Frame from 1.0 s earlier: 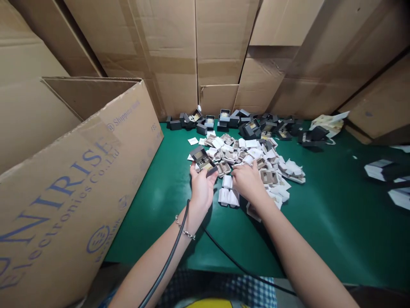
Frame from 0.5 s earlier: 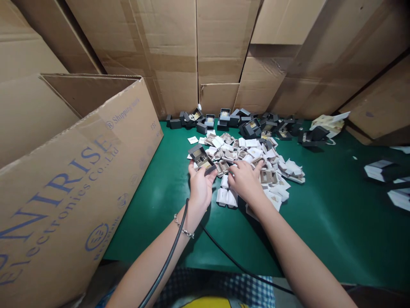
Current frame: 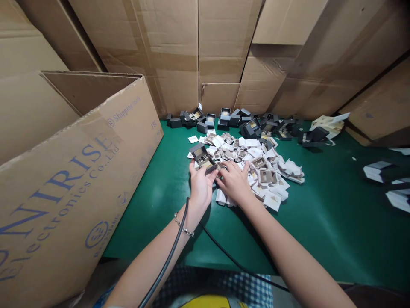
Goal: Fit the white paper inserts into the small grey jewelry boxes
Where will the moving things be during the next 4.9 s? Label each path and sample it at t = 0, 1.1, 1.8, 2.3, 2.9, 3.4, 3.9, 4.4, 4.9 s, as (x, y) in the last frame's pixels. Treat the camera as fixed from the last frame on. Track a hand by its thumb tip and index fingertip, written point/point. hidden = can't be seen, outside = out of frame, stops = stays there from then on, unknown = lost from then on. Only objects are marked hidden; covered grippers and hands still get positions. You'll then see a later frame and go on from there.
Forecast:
small grey hinged jewelry box: (203, 159) (206, 159) (208, 157) (222, 161) (224, 164) (225, 166) (227, 164) stops
flat white paper lid insert: hidden hidden (234, 157) (233, 156) (229, 160) stops
left hand: (206, 165)/(196, 157) (209, 166)/(198, 157) (215, 164)/(203, 153) (227, 168)/(214, 155) (237, 175)/(217, 155) (236, 177)/(216, 156) (236, 178)/(225, 157) stops
right hand: (218, 176)/(217, 174) (223, 178)/(217, 179) (238, 158)/(236, 154) (236, 161)/(235, 158) (232, 168)/(223, 162) (232, 170)/(221, 166) (231, 170)/(223, 165) (230, 171)/(224, 172) (232, 174)/(223, 174)

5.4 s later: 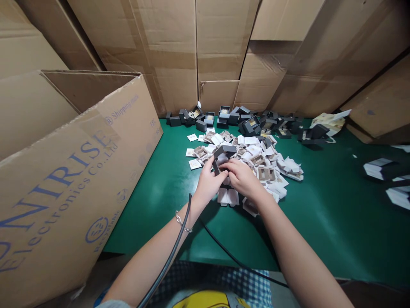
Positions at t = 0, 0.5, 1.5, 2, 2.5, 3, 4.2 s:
small grey hinged jewelry box: (223, 158) (217, 160) (223, 165) (225, 166) (230, 169) (232, 171) (214, 167)
flat white paper lid insert: (222, 157) (215, 158) (223, 166) (225, 167) hidden hidden (215, 167)
left hand: (228, 172)/(222, 154) (219, 167)/(218, 157) (225, 178)/(229, 166) (227, 178)/(230, 168) (228, 177)/(231, 168) (231, 179)/(234, 170) (217, 163)/(215, 159)
right hand: (230, 171)/(218, 170) (235, 167)/(225, 157) (223, 173)/(219, 158) (220, 171)/(220, 162) (222, 167)/(221, 163) (223, 168)/(224, 165) (217, 172)/(216, 160)

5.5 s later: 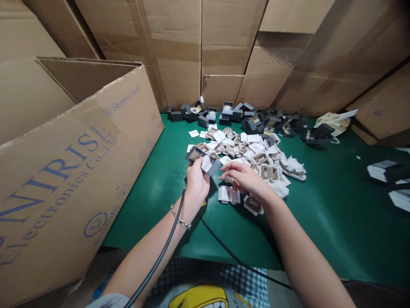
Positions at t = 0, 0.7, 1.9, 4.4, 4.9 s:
small grey hinged jewelry box: (204, 160) (206, 160) (211, 156) (215, 162) (213, 161)
folded white paper insert: (229, 195) (226, 188) (237, 156) hidden hidden
left hand: (203, 156)/(204, 155) (207, 160)/(205, 158) (217, 163)/(212, 151) (225, 162)/(214, 154) (223, 160)/(212, 153)
right hand: (227, 175)/(221, 171) (225, 196)/(222, 188) (240, 169)/(234, 148) unknown

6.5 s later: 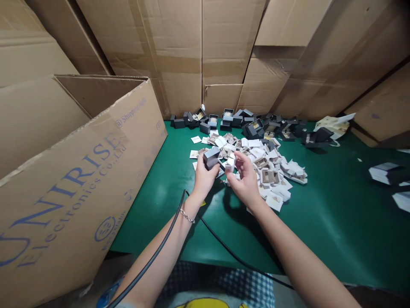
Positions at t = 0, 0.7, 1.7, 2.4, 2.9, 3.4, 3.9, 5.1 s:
small grey hinged jewelry box: hidden (213, 160) (217, 163) (219, 163) (224, 163) (224, 162) (223, 161) (227, 162)
folded white paper insert: (231, 163) (221, 166) (224, 169) (242, 159) (240, 159) (233, 162) (230, 164) (226, 169)
right hand: (227, 171)/(231, 153) (227, 172)/(221, 163) (222, 177)/(224, 154) (239, 157)/(240, 152) (235, 160)/(241, 152) (226, 167)/(233, 156) (224, 170)/(227, 160) (226, 167)/(227, 167)

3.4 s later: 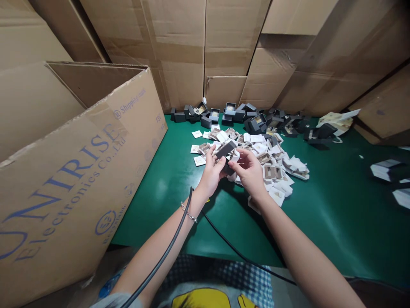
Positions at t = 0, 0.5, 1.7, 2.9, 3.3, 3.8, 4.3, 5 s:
small grey hinged jewelry box: (226, 157) (225, 156) (229, 157) (231, 161) (233, 162) (233, 159) (223, 158) (230, 160)
folded white paper insert: (234, 157) (232, 160) (228, 164) (225, 169) (228, 170) (225, 168) stops
left hand: (225, 157)/(217, 144) (225, 158)/(216, 145) (228, 158)/(223, 149) (221, 152)/(225, 155) (226, 154)/(229, 159) (230, 158)/(229, 156) (222, 157)/(223, 154) (227, 162)/(225, 151)
right hand: (229, 162)/(235, 151) (226, 165)/(229, 155) (228, 162)/(229, 162) (227, 163)/(222, 164) (229, 164)/(224, 164) (230, 162)/(226, 163) (230, 162)/(225, 157) (231, 164)/(224, 165)

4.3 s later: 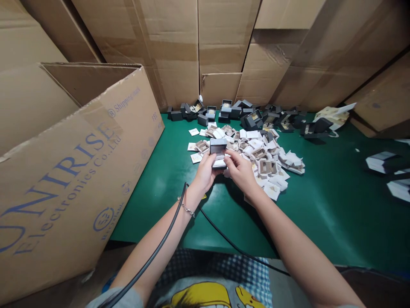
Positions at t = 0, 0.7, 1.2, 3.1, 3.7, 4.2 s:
small grey hinged jewelry box: (218, 154) (226, 156) (216, 155) (226, 151) (226, 155) (227, 157)
flat white paper lid insert: (218, 149) (216, 150) (214, 151) (226, 151) stops
folded white paper insert: (219, 163) (219, 162) (219, 162) (227, 162) (227, 166) (229, 168)
left hand: (217, 153)/(219, 151) (222, 158)/(220, 147) (216, 154)/(216, 147) (225, 154)/(224, 153) (224, 157)/(229, 167) (227, 155)/(229, 165)
right hand: (225, 158)/(221, 154) (226, 160)/(220, 162) (226, 157)/(224, 151) (226, 152)/(224, 158) (228, 155)/(228, 171) (225, 159)/(228, 172)

